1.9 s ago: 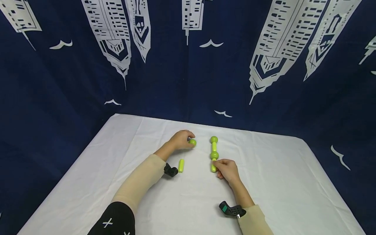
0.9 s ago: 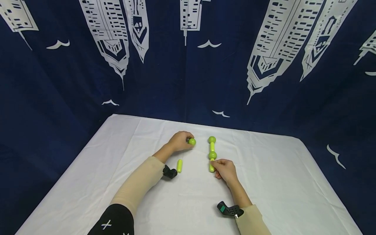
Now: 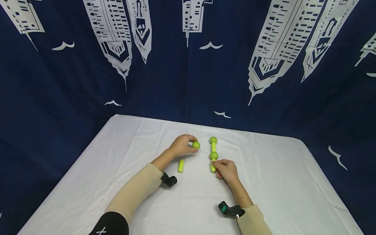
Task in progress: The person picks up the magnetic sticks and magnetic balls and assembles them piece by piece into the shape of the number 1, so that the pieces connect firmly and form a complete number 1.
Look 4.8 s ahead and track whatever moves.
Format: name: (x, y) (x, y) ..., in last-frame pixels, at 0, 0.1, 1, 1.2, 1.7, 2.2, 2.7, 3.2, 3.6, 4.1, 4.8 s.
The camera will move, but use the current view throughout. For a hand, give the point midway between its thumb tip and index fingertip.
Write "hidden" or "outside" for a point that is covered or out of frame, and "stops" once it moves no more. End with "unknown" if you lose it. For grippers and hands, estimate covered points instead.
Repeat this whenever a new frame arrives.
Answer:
green magnetic ball: (196, 145) (197, 147) (200, 159) (201, 160) (204, 167) (207, 173) (210, 176) (211, 175) (213, 174) stops
left hand: (202, 146) (202, 148) (206, 160) (207, 161) (210, 168) (213, 174) (216, 177) (217, 177) (219, 177) stops

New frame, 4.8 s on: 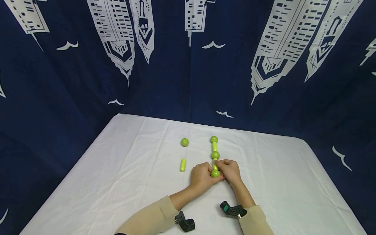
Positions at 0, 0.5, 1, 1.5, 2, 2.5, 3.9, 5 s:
left hand: (222, 176) (222, 176) (220, 174) (219, 174) (220, 173) (216, 172) (187, 162) (186, 165)
right hand: (219, 163) (221, 164) (220, 168) stops

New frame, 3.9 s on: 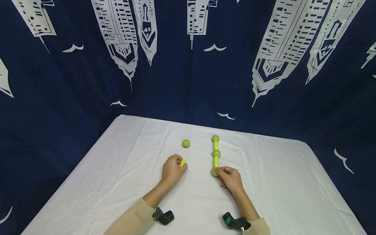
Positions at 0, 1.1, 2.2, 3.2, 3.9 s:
lime green magnetic stick: (182, 164) (183, 165) (198, 173) (212, 182) (215, 183)
left hand: (188, 163) (187, 166) (202, 174) (217, 181) (220, 181)

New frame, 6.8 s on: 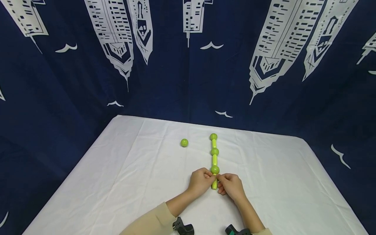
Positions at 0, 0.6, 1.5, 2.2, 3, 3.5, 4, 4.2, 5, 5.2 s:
green magnetic ball: (215, 170) (216, 169) (216, 167) (215, 163) (214, 161) stops
lime green magnetic stick: (215, 182) (214, 182) (216, 179) (215, 175) (214, 172) stops
green magnetic ball: (184, 143) (184, 143) (184, 143) (185, 142) (184, 142) (184, 142) (186, 147) (188, 152) (199, 165) (201, 168)
green ball-and-stick chain: (214, 151) (215, 151) (215, 149) (214, 146) (212, 144) stops
left hand: (218, 177) (215, 173) (187, 145) (191, 141) (190, 142) (190, 142) (192, 147) (194, 152) (206, 166) (208, 169)
right hand: (221, 179) (218, 179) (220, 176) (219, 172) (218, 169) stops

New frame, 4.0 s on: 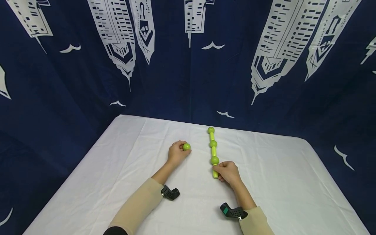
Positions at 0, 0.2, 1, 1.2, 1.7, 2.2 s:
green magnetic ball: (187, 147) (190, 151) (200, 165) (201, 168) (206, 175) (209, 178)
left hand: (193, 147) (196, 151) (207, 166) (209, 169) (213, 176) (216, 179)

